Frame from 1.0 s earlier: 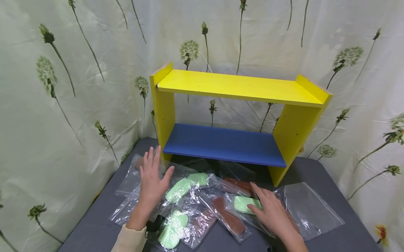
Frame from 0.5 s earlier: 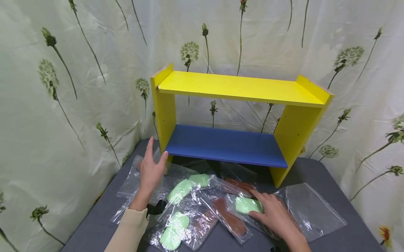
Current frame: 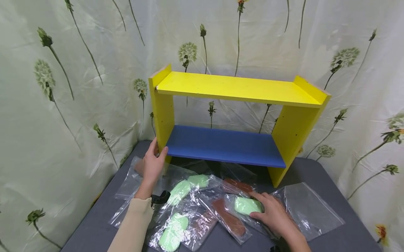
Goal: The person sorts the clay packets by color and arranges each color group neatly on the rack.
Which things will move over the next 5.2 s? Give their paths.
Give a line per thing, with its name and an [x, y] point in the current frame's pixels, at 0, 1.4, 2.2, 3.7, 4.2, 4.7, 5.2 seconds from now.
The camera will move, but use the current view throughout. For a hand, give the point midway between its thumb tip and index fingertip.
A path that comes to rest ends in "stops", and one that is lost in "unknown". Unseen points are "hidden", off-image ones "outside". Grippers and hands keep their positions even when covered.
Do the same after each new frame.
green clay packet: [247, 206] [250, 197] [258, 166] [300, 86] [297, 82] [292, 88] [289, 87]
right hand: [248, 206] [258, 202] [264, 169] [310, 83] [309, 75] [305, 79] [305, 81]

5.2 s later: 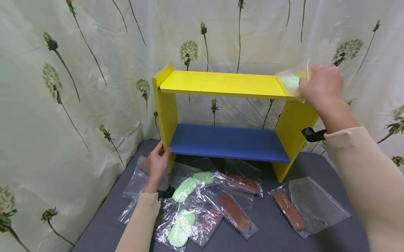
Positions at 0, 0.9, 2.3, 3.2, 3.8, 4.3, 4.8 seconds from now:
left hand: [166, 143] [165, 143] [166, 143] [166, 143] [166, 143] [166, 142] [163, 150]
right hand: [307, 76] [325, 71] [299, 139] [293, 153] [289, 156] stops

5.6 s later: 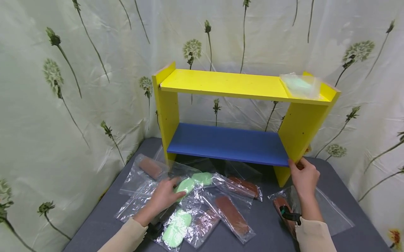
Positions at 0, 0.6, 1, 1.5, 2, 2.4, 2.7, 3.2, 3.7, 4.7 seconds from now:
green clay packet: [184, 187] [186, 187] [183, 182] [181, 179] [183, 173] [186, 171] [191, 166] [202, 150] [214, 127] [189, 57]
left hand: [181, 187] [181, 192] [179, 187] [181, 182] [181, 175] [183, 176] [187, 172] [194, 160] [204, 136] [189, 60]

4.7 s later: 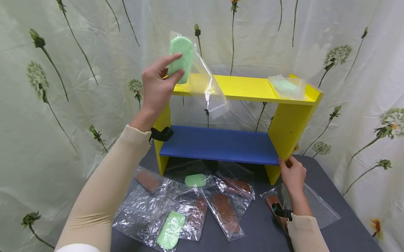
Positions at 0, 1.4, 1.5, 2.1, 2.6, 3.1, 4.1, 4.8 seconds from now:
green clay packet: [181, 59] [179, 77] [178, 78] stops
left hand: [180, 62] [174, 77] [174, 78] [187, 125] [195, 164] [194, 173] [195, 187] [192, 185]

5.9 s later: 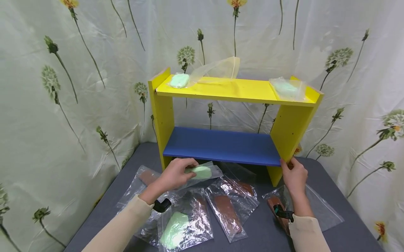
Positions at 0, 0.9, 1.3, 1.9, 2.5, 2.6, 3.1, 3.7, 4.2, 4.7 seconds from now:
green clay packet: [199, 173] [201, 134] [195, 107] [186, 52] [206, 63] [208, 70] [211, 82] stops
left hand: [196, 174] [193, 136] [186, 106] [179, 54] [199, 51] [203, 58] [207, 81] [201, 72] [197, 83] [195, 105]

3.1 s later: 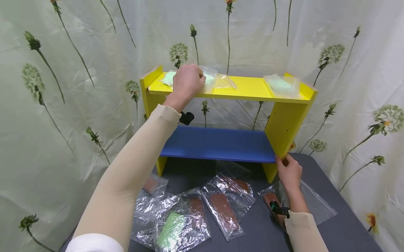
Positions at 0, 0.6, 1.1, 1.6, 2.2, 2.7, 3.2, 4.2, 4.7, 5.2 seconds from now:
green clay packet: [170, 232] [170, 232] [170, 232] [170, 232] [170, 232] [170, 232] [170, 232] [172, 233] [181, 228] [182, 229]
brown clay packet: [196, 211] [196, 211] [196, 211] [196, 211] [196, 211] [196, 211] [196, 211] [196, 211] [198, 205] [195, 188]
left hand: [201, 79] [195, 69] [191, 82] [189, 104] [189, 144] [188, 180] [186, 208] [185, 219] [182, 204] [183, 191]

